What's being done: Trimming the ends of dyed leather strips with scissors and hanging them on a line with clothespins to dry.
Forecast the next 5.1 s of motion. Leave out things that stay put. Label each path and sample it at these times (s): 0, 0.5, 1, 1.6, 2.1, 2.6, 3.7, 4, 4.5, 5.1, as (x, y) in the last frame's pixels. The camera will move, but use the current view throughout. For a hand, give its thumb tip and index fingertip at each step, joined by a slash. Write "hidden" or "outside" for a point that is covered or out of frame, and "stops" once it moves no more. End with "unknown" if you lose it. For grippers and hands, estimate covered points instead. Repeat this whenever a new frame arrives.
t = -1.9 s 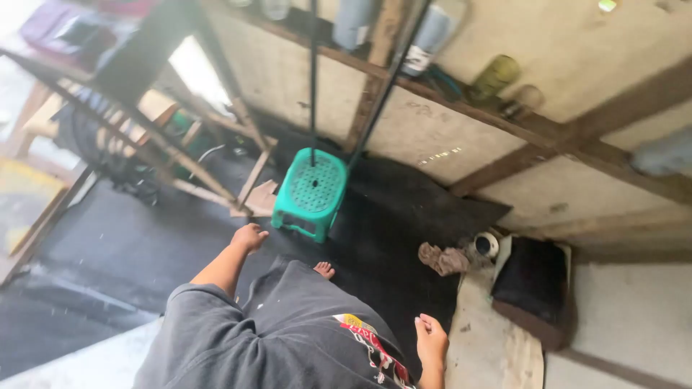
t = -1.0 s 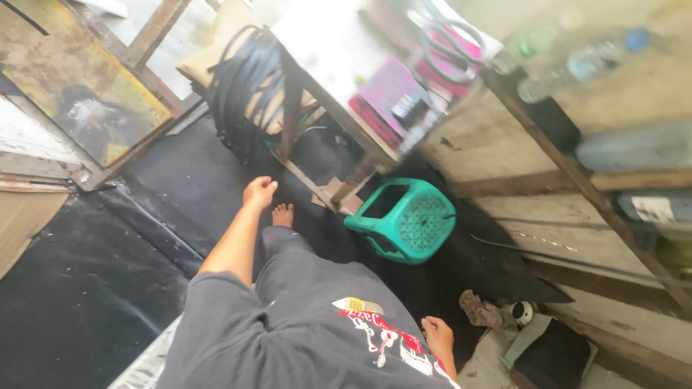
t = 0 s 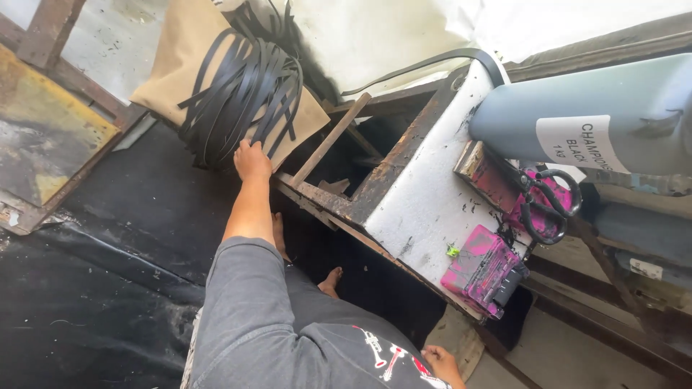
black leather strip: hidden (262, 151) (294, 226) (323, 277) (262, 229) (218, 224) (296, 286) (332, 319) (333, 343) (394, 369)
left hand: (263, 157)/(260, 146) (260, 159)/(265, 164) (292, 231)/(301, 229) (278, 253)/(291, 252) (168, 208)/(192, 203) (1, 180)/(61, 168) (299, 303)/(305, 290) (340, 356)/(343, 337) (325, 328)/(331, 301) (379, 372)/(391, 363)
right hand: (424, 351)/(424, 349) (401, 325)/(401, 319) (340, 300)/(339, 266) (392, 318)/(387, 319) (382, 337)/(380, 337) (374, 365)/(371, 361) (348, 327)/(349, 308) (289, 363)/(309, 331) outside (569, 294)/(574, 286)

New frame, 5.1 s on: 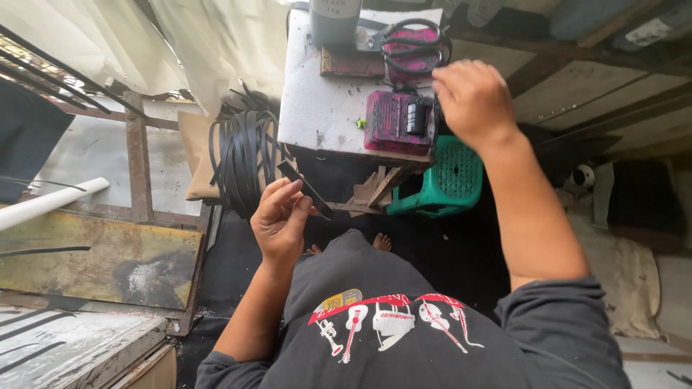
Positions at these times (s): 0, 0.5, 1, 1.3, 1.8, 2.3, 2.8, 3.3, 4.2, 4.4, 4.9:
black leather strip: (310, 192) (301, 194) (311, 193) (302, 191) (321, 186) (337, 183) (353, 189) (359, 194) (361, 199) stops
large black scissors: (409, 50) (399, 43) (413, 167) (366, 203) (373, 207) (389, 206) (399, 208) (402, 213) (396, 211) (395, 208) (407, 202)
left hand: (307, 202)/(298, 185) (300, 207)/(279, 195) (307, 199)/(285, 189) (308, 202)/(290, 196) (323, 195)/(306, 188) (340, 193)/(323, 186) (361, 201)/(345, 193) (367, 207)/(351, 198) (371, 213)/(357, 204) (369, 212)/(355, 203) (356, 208)/(341, 194)
right hand: (436, 83)/(433, 75) (426, 54)/(414, 39) (418, 187)/(424, 174) (375, 215)/(391, 196) (385, 218)/(404, 216) (408, 214)/(424, 222) (411, 214)/(431, 220) (422, 219)/(437, 229) (411, 217)/(430, 226) (412, 214)/(429, 225) (390, 222)/(383, 207)

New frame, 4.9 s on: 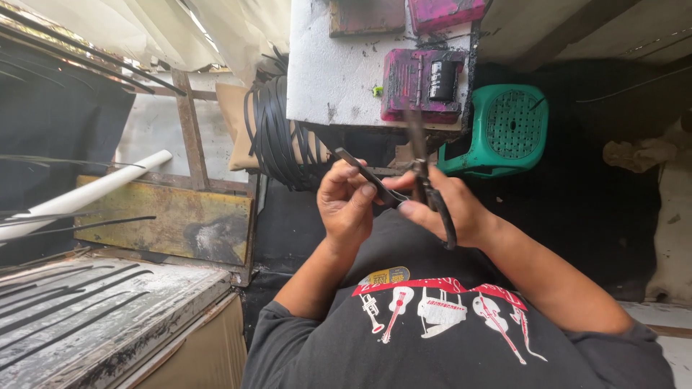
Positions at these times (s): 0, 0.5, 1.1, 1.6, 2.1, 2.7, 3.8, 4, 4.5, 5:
black leather strip: (373, 182) (320, 171) (349, 193) (357, 168) (377, 162) (377, 164) (345, 177) (345, 176) (349, 175) (350, 172)
large black scissors: (426, 182) (430, 214) (427, 221) (453, 201) (465, 203) (457, 203) (417, 209) (418, 207) stops
left hand: (371, 188)/(354, 173) (228, 129)/(209, 120) (273, 142)/(266, 135) (291, 135)/(278, 125) (333, 141)/(314, 122) (360, 160)/(324, 128) (356, 193)/(320, 168) (356, 190)/(320, 166) (368, 194)/(333, 168) (356, 191)/(346, 176)
right hand: (405, 205)/(399, 187) (427, 234)/(431, 227) (418, 241)/(423, 234) (444, 217)/(457, 216) (467, 206)/(476, 210) (459, 214)/(467, 212) (430, 225)/(438, 213) (432, 221)/(444, 214) stops

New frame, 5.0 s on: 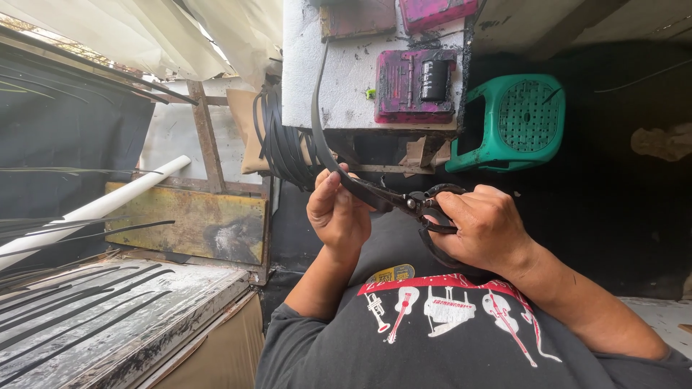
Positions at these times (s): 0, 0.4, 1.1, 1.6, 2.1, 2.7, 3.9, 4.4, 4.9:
black leather strip: (341, 176) (334, 181) (335, 185) (337, 184) (334, 180) (323, 173) (285, 175) (308, 170) (297, 187)
large black scissors: (415, 204) (412, 210) (412, 211) (410, 210) (403, 207) (386, 206) (405, 234) (380, 223) (356, 221)
left hand: (347, 195)/(336, 181) (349, 198)/(325, 186) (350, 204)/(327, 198) (353, 204)/(330, 197) (353, 204)/(331, 196) (343, 198)/(325, 188) (203, 125)/(183, 112) (263, 154)/(259, 131) (292, 190)/(283, 161)
right hand: (429, 218)/(441, 212) (424, 224)/(437, 214) (422, 226)/(436, 214) (426, 218)/(437, 212) (414, 220)/(427, 214) (399, 217)/(410, 216) (396, 253)/(398, 246) (375, 235)/(386, 232) (347, 234)/(363, 228)

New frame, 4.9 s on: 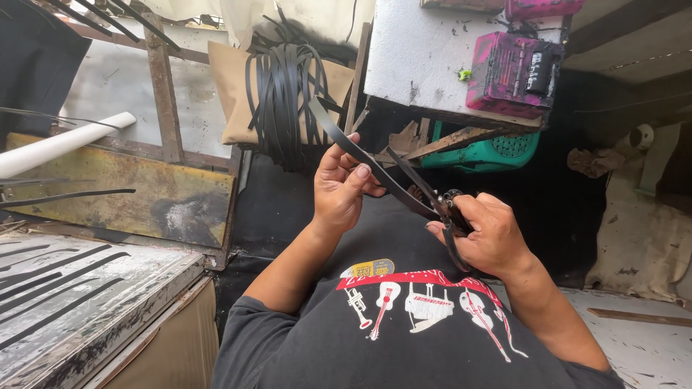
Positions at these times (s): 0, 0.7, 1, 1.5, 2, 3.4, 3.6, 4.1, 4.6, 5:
black leather strip: (373, 168) (330, 180) (333, 183) (336, 182) (339, 182) (334, 153) (334, 150) (336, 152) (349, 147) (390, 159)
large black scissors: (443, 210) (418, 215) (417, 219) (423, 220) (422, 218) (462, 219) (485, 225) (520, 222) (508, 223) (485, 225)
left hand: (364, 170)/(352, 136) (357, 194)/(342, 170) (356, 197)/(341, 176) (359, 196)/(346, 175) (365, 199)/(353, 175) (249, 104)/(227, 78) (244, 99)/(222, 73) (200, 99)/(176, 81) (195, 123)/(202, 100) (369, 171)/(363, 144)
right hand: (432, 223)/(450, 218) (428, 230)/(444, 218) (427, 236)/(442, 227) (436, 230)/(452, 228) (437, 226)/(449, 222) (450, 243)/(454, 231) (469, 249)/(480, 236) (503, 242)/(524, 233) (490, 239)/(520, 239) (473, 231)/(487, 222)

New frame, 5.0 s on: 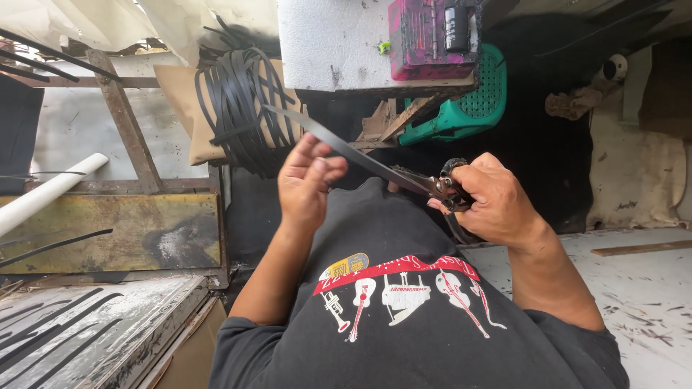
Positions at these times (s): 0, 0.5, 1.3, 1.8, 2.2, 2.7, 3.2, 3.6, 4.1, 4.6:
black leather strip: (337, 145) (377, 138) (392, 137) (401, 125) (394, 122) (407, 138) (383, 143) (387, 139) (401, 136) (415, 135)
large black scissors: (443, 191) (454, 207) (470, 153) (473, 142) (507, 147) (520, 128) (469, 158) (468, 157) (500, 134) (497, 141)
left hand: (322, 162)/(311, 136) (370, 149)/(358, 132) (408, 148)/(392, 129) (419, 138)/(401, 119) (353, 117)/(332, 95) (419, 154)/(384, 110) (408, 156)/(379, 117) (412, 153)/(384, 113) (407, 143)/(373, 101) (426, 149)/(378, 106)
right hand: (434, 200)/(444, 189) (457, 204)/(465, 198) (484, 166)/(496, 149) (489, 153)/(501, 147) (498, 177)/(491, 165) (500, 157)/(493, 138) (486, 168)/(492, 146) (483, 170)/(498, 155) (493, 159)/(497, 147) (487, 157)/(490, 152)

